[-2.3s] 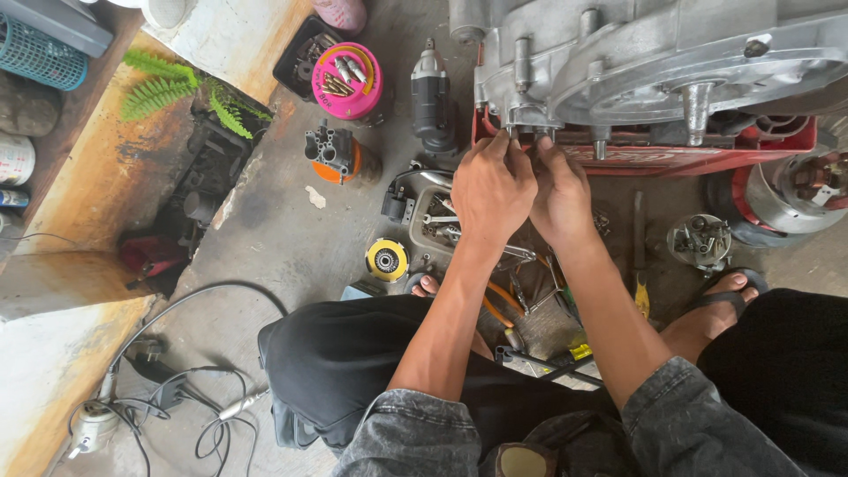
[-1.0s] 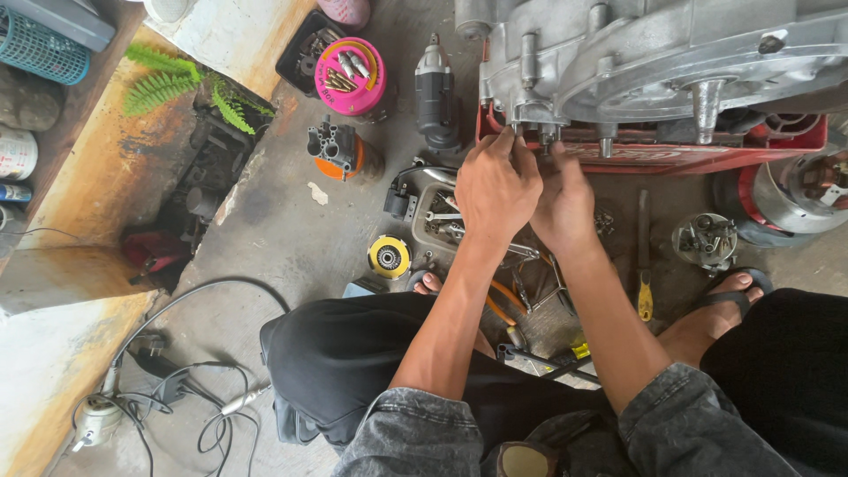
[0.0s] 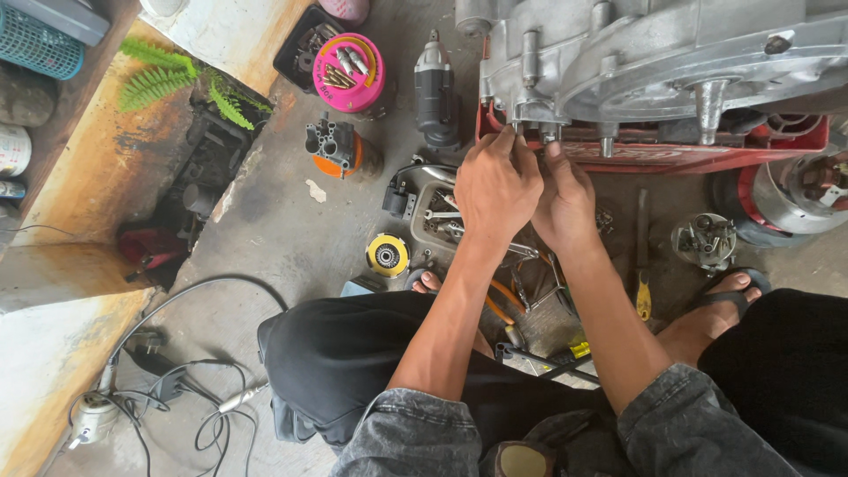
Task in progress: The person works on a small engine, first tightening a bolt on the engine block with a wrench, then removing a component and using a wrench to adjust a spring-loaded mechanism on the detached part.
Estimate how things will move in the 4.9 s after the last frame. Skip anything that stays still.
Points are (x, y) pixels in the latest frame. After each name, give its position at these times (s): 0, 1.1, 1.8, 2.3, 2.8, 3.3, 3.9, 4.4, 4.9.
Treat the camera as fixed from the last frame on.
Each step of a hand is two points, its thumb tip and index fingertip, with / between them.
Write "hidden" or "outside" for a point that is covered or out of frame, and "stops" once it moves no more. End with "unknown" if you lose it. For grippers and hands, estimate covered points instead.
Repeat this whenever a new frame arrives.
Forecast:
right hand: (550, 151)/(537, 162) (552, 144)/(541, 162) (552, 135)/(535, 150) (551, 141)/(540, 158) (544, 140)/(534, 153) (553, 136)/(537, 153) (557, 135)/(535, 140) (552, 140)/(543, 155) (552, 136)/(542, 150)

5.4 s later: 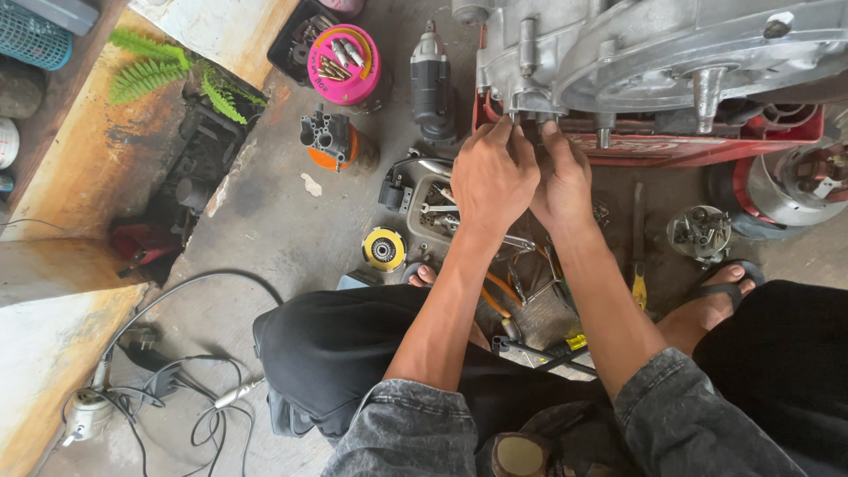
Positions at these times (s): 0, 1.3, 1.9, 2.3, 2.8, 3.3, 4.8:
short steel bolt: (546, 118) (545, 137) stops
silver combination wrench: hidden hidden hidden hidden (565, 214) (567, 213) (685, 240)
left hand: (515, 133)/(516, 128) (544, 141)/(520, 150) (529, 145)/(515, 144) stops
right hand: (548, 135)/(540, 147) (579, 198)/(582, 219) (566, 242)/(562, 240) (554, 248)/(558, 235) (554, 225)/(561, 205) (560, 222)/(558, 208) (632, 278)/(626, 279)

